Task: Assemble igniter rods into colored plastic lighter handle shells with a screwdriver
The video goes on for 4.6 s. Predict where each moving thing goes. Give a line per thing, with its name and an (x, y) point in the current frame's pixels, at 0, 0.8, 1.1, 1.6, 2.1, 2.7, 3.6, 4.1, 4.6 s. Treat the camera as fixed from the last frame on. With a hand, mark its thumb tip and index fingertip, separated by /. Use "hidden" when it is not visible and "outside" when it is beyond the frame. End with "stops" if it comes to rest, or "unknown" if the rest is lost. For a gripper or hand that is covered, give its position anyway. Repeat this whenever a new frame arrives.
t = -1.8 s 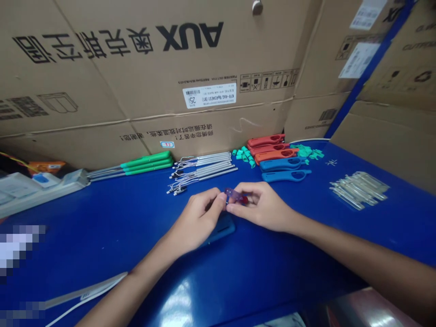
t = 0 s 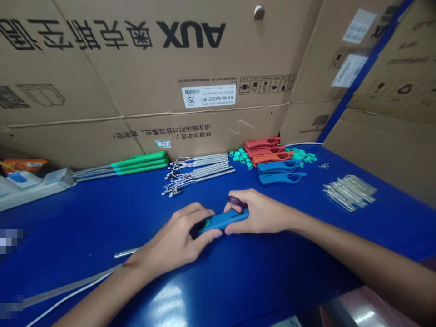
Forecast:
purple-handled screwdriver: (236, 202) (246, 197) (243, 207) (233, 228) (237, 223) (253, 207) (241, 198) (236, 215) (232, 259)
blue handle shell cover half: (221, 220) (223, 212) (223, 215) (217, 226) (218, 228) (223, 206) (212, 228) (216, 213) (223, 200)
blue handle shell base half: (222, 224) (223, 218) (223, 220) (216, 230) (217, 233) (224, 227) (253, 252) (244, 276) (215, 261)
metal igniter rod with wires: (132, 252) hidden hidden (149, 238) (175, 231) (199, 225) (193, 226) (189, 267) (152, 239)
small green trigger: (208, 223) (213, 213) (215, 214) hidden hidden hidden (236, 238) (228, 274) (219, 258)
clear plastic fuel tank: hidden hidden hidden hidden hidden hidden (269, 257) (264, 270) hidden
left hand: (218, 231)/(219, 221) (198, 227)/(207, 222) (198, 228)/(200, 227) (214, 234)/(218, 226) (216, 236)/(219, 227) (210, 235)/(209, 233) (190, 241)/(193, 240) (173, 275)/(172, 277) (220, 277)/(214, 252)
right hand: (227, 238)/(240, 212) (234, 222)/(246, 209) (231, 228)/(246, 215) (223, 234)/(240, 234) (220, 238)/(230, 233) (225, 214)/(256, 216) (221, 219)/(245, 207) (228, 221)/(225, 219) (229, 274)/(239, 264)

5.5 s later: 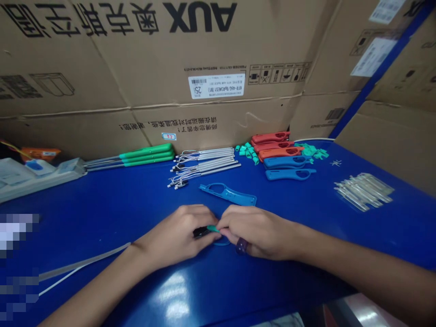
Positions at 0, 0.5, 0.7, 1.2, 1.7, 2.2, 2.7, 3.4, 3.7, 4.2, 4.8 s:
purple-handled screwdriver: (243, 246) (255, 218) (323, 128) (330, 142) (258, 205) (246, 219) (244, 221) (243, 232) (245, 229) (251, 239) (350, 201)
blue handle shell base half: (221, 239) (228, 233) (238, 224) (233, 225) (235, 227) (231, 224) (230, 224) (226, 233) (226, 232) (230, 239) (229, 232)
metal igniter rod with wires: (187, 229) (204, 230) (211, 227) (207, 226) (145, 239) (138, 240) (127, 244) (205, 227) (211, 233) (220, 239) (215, 236)
small green trigger: (213, 229) (220, 211) (291, 128) (314, 150) hidden hidden hidden hidden hidden hidden hidden
clear plastic fuel tank: hidden hidden (249, 217) (244, 219) (238, 220) (234, 217) (233, 219) (223, 220) (225, 218) (232, 227) (331, 198)
left hand: (219, 233)/(221, 235) (222, 231)/(224, 208) (229, 245)/(226, 222) (218, 240)/(221, 224) (225, 230)/(227, 226) (220, 227)/(218, 228) (219, 230)/(217, 225) (218, 229)/(220, 228) (214, 220)/(215, 232) (216, 229)/(213, 240) (213, 231)/(218, 228)
right hand: (231, 236)/(229, 249) (236, 210)/(251, 220) (301, 133)/(315, 142) (314, 146)/(327, 149) (241, 210)/(252, 206) (235, 235)/(234, 221) (232, 234)/(233, 224) (234, 224)/(234, 223) (232, 222)/(233, 220) (243, 231)/(249, 234) (340, 201)/(338, 201)

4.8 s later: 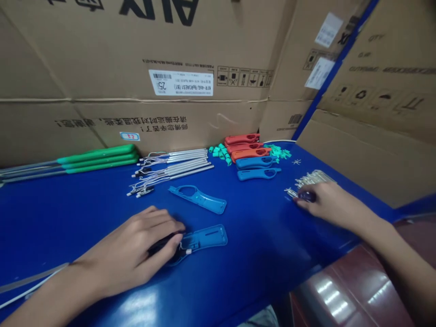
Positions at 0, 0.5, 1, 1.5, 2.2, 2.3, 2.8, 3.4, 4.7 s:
purple-handled screwdriver: (307, 195) (318, 191) (304, 192) (211, 222) (221, 223) (223, 220) (225, 214) (222, 214) (235, 187)
blue handle shell cover half: (199, 199) (199, 199) (199, 199) (199, 199) (199, 199) (199, 199) (199, 212) (197, 212) (201, 206)
blue handle shell base half: (199, 241) (198, 242) (201, 235) (193, 236) (199, 234) (201, 235) (209, 228) (205, 229) (208, 228)
metal igniter rod with wires: (183, 247) (158, 245) (168, 240) (169, 234) (150, 160) (153, 160) (180, 189) (183, 176) (181, 177)
left hand: (180, 242)/(187, 237) (175, 264)/(179, 236) (178, 257)/(178, 241) (170, 234)/(174, 241) (134, 136)/(126, 138) (139, 151)/(127, 154) (157, 203)/(150, 205) (159, 182)/(157, 187) (164, 210)/(167, 211)
right hand: (300, 196)/(298, 196) (301, 191)/(306, 192) (282, 190)/(299, 202) (202, 249)/(201, 226) (210, 249)/(209, 226) (204, 244)/(204, 214) (224, 216)/(218, 223) (219, 216)/(215, 224) (215, 196)/(215, 185)

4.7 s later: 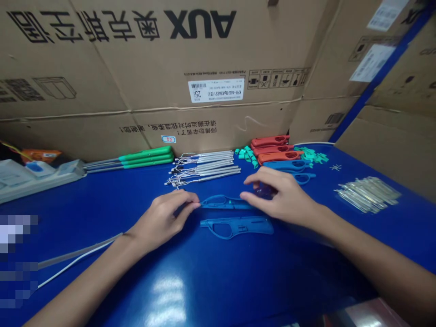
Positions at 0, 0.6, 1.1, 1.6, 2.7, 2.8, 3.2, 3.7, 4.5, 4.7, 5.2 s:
purple-handled screwdriver: (264, 190) (266, 215) (260, 220) (258, 220) (255, 224) (255, 223) (254, 207) (259, 216) (261, 223) (230, 242) (217, 252)
blue handle shell cover half: (230, 204) (237, 223) (237, 227) (235, 227) (233, 229) (233, 228) (218, 204) (225, 217) (193, 213) (185, 198) (218, 224)
blue handle shell base half: (237, 226) (237, 229) (237, 232) (235, 232) (233, 234) (233, 233) (218, 209) (226, 221) (190, 216) (182, 200) (219, 227)
left hand: (197, 205)/(199, 206) (207, 221)/(211, 219) (207, 226)/(212, 224) (205, 227)/(209, 226) (205, 228)/(203, 238) (204, 228)/(203, 236) (197, 221)/(202, 202) (215, 231)/(221, 220) (197, 195)/(189, 190) (184, 191)/(187, 182) (209, 228)/(220, 204)
right hand: (244, 196)/(244, 186) (256, 236)/(249, 216) (255, 241)/(254, 225) (252, 240)/(249, 224) (250, 245)/(250, 229) (250, 243)/(249, 227) (241, 211)/(235, 201) (239, 223)/(237, 213) (240, 238)/(241, 221) (231, 232)/(227, 231) (241, 214)/(226, 211)

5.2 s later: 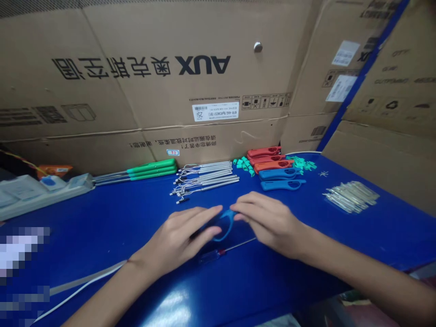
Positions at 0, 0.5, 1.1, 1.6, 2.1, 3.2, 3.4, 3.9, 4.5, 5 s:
purple-handled screwdriver: (221, 253) (221, 253) (221, 253) (221, 253) (212, 254) (240, 194) (238, 196) (233, 204) (236, 207) (238, 202)
blue handle shell cover half: (222, 223) (260, 196) (280, 182) stops
blue handle shell base half: (223, 226) (261, 199) (280, 185) stops
green long-neck lighter: (141, 175) (141, 175) (141, 175) (141, 175) (153, 161) (208, 237) stops
left hand: (213, 229)/(223, 207) (212, 226)/(219, 210) (212, 227)/(219, 221) (164, 183)/(162, 173) (156, 163)/(154, 163) (225, 241)/(222, 233) stops

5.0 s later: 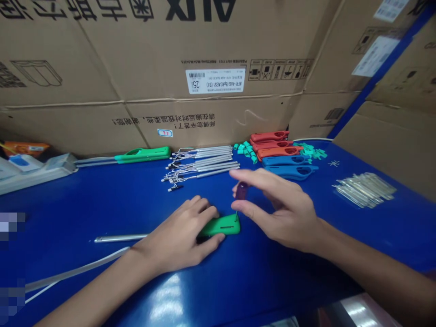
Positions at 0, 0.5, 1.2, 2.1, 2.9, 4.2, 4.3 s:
purple-handled screwdriver: (240, 195) (245, 196) (244, 194) (244, 194) (244, 196) (248, 193) (247, 188)
green long-neck lighter: (203, 228) (205, 228) (207, 228) (180, 226) stops
left hand: (223, 235)/(219, 224) (223, 235)/(218, 225) (225, 241)/(222, 220) (241, 230)/(239, 222) (241, 229)/(236, 223) (240, 227)/(239, 223) (241, 228)/(239, 221)
right hand: (241, 203)/(230, 179) (249, 201)/(235, 178) (240, 202)/(235, 178) (248, 201)/(244, 191) (246, 202)/(236, 190) (243, 206)/(233, 179) (248, 201)/(235, 170)

